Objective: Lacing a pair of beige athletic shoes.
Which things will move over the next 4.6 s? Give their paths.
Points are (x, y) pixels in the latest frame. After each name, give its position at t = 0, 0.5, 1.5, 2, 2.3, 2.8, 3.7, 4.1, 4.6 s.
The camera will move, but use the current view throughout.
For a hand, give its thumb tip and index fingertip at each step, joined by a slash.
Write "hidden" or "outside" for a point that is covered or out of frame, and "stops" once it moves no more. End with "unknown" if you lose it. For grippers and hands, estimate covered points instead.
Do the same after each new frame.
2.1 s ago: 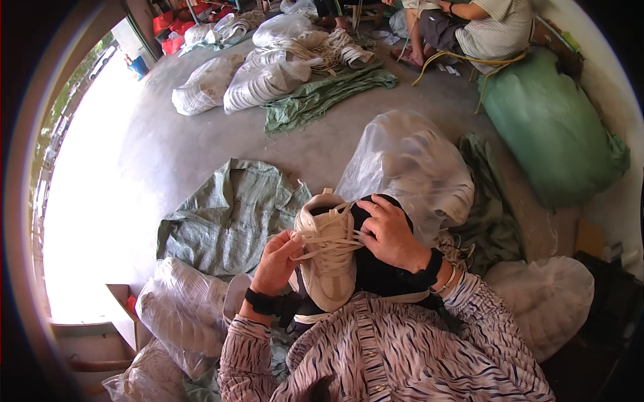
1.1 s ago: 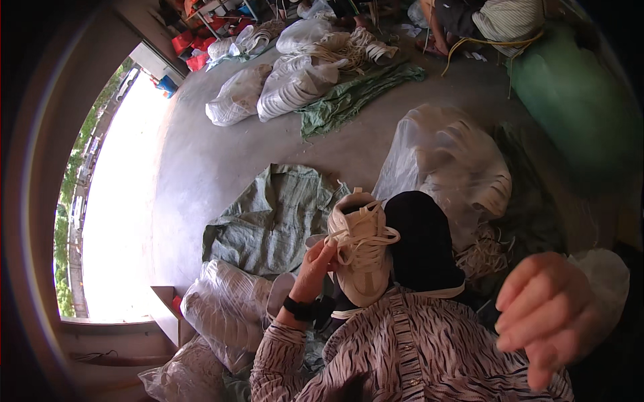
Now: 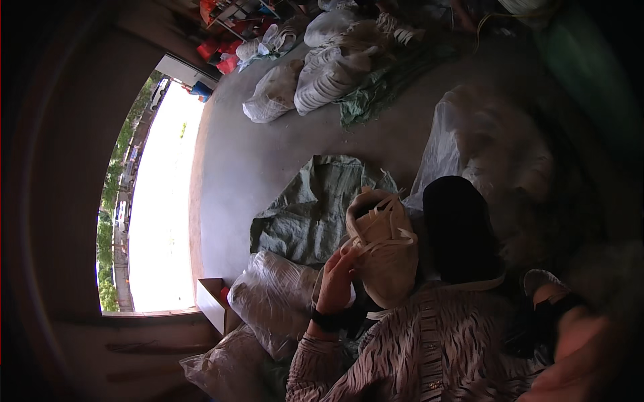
beige athletic shoe: (383, 247) (388, 244) (398, 232) (401, 266) hidden hidden hidden hidden hidden
beige athletic shoe: hidden hidden (377, 205) (368, 197) (389, 227) (402, 238) (410, 236) (406, 238) (409, 233)
flat cream shoelace: (380, 244) (389, 238) (408, 229) (413, 241) hidden hidden hidden hidden hidden
left hand: (351, 251)/(359, 250) (358, 254)/(367, 245) (350, 222)/(349, 216) (373, 245)/(378, 224) (410, 285)/(423, 269) (402, 222)/(385, 185) (416, 223)/(420, 204) (416, 232)/(424, 223) (404, 214)/(383, 175)

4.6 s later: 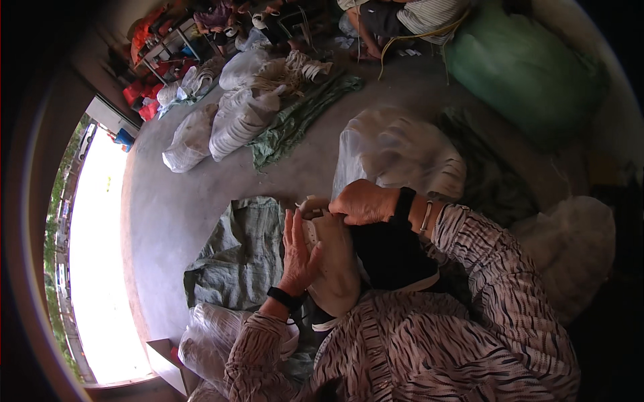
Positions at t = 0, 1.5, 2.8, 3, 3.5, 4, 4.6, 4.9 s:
flat cream shoelace: hidden hidden (378, 257) (384, 275) (337, 251) (344, 261) (348, 263) (348, 265)
left hand: (320, 241)/(293, 209) (354, 305)/(342, 272) (334, 304)/(341, 307) (353, 288)/(356, 290) (333, 264)/(323, 268) stops
right hand: (349, 222)/(340, 214) (360, 268)/(357, 251) (433, 220)/(429, 204) (357, 282)/(344, 272) (345, 239)/(347, 236) (355, 254)/(352, 256) (355, 258)/(356, 254) (355, 255)/(356, 252)

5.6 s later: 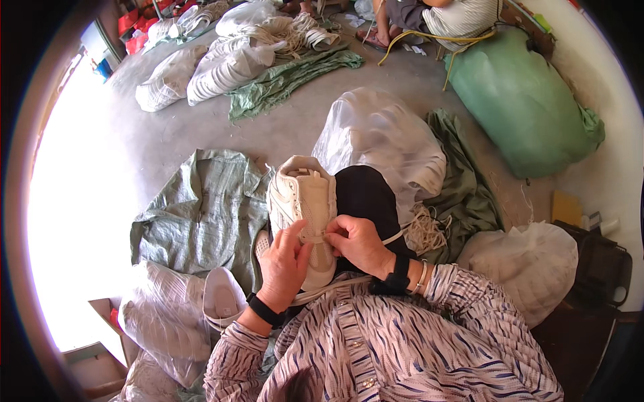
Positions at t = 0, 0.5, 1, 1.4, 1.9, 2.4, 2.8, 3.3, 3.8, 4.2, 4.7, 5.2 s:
beige athletic shoe: (305, 219) (305, 216) (302, 213) (304, 222) (304, 222) (304, 222) (304, 224) (302, 214) (303, 211) (311, 206) (305, 207) (301, 211)
flat cream shoelace: (317, 239) (322, 235) (330, 231) (306, 233) (306, 234) (312, 234) (327, 240) (323, 240) hidden hidden hidden hidden
left hand: (309, 245)/(304, 228) (305, 242)/(308, 235) (316, 239)/(313, 236) (122, 244)/(140, 243) (79, 323)/(77, 320) (91, 297)/(79, 285) (321, 211)/(318, 218) (323, 225)/(317, 223) (329, 229)/(327, 222) (336, 223)/(331, 217) (333, 227)/(329, 221) (322, 219)/(322, 215)
right hand: (326, 237)/(328, 235) (325, 237)/(324, 230) (330, 235)/(332, 233) (430, 192)/(423, 203) (559, 208)/(556, 200) (484, 192)/(481, 184) (339, 226)/(336, 228) (334, 233)/(334, 237) (336, 238)/(329, 230) (338, 236)/(337, 228) (334, 239)/(337, 234) (330, 227)/(331, 213)

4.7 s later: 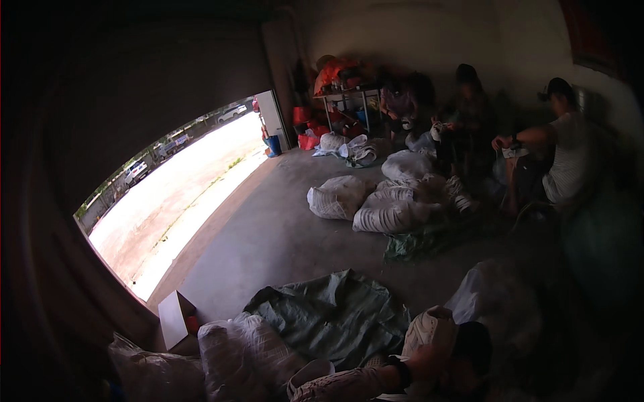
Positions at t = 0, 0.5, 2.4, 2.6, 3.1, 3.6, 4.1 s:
flat cream shoelace: hidden hidden hidden (461, 346) (442, 363) (440, 361) (435, 358)
left hand: (443, 363)/(441, 359) (439, 354)/(440, 352) (437, 342)/(437, 335) (432, 332)/(431, 332) (416, 356)/(416, 356) (424, 363)/(420, 364) (425, 362)/(421, 363)
right hand: (439, 373)/(441, 371) (446, 358)/(449, 350) (448, 350)/(448, 343) (519, 317)/(514, 315) (476, 338)/(471, 345) (449, 325)/(441, 334) (437, 350)/(434, 361)

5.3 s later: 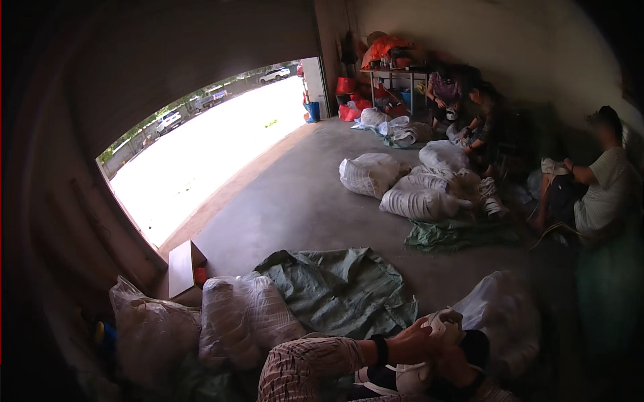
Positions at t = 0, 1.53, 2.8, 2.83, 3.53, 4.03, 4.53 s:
beige athletic shoe: (431, 347) (426, 348) (444, 349) (444, 349) (430, 348) stops
flat cream shoelace: hidden (441, 363) (457, 360) (456, 356) (428, 360) (441, 363) (438, 343)
left hand: (428, 353)/(436, 347) (425, 371)/(443, 334) (461, 350)/(463, 352) (456, 347)/(461, 347) (419, 354)/(428, 345) (423, 365)/(431, 360) (422, 370)/(428, 367)
right hand: (430, 357)/(429, 350) (487, 295)/(476, 298) (465, 363)/(460, 360) (452, 368)/(445, 371) (430, 364)/(425, 373) (444, 372)/(441, 377) (458, 309)/(463, 324)

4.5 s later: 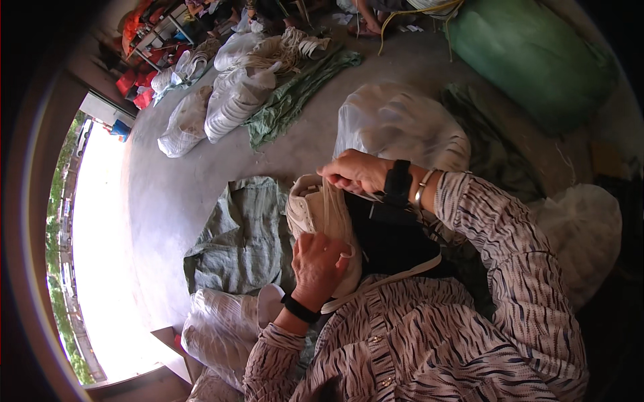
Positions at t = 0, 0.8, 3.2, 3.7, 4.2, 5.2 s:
flat cream shoelace: (328, 221) (325, 244) (334, 243) stops
left hand: (343, 256)/(343, 251) (318, 246)/(316, 241) (298, 256)/(308, 254) (200, 301)/(199, 295) (313, 247)/(318, 244) (317, 240)/(319, 249)
right hand: (316, 171)/(334, 180) (297, 187)/(317, 176) (363, 231)/(367, 229) (347, 238)/(356, 230) (353, 234)/(352, 228) (338, 214)/(340, 212)

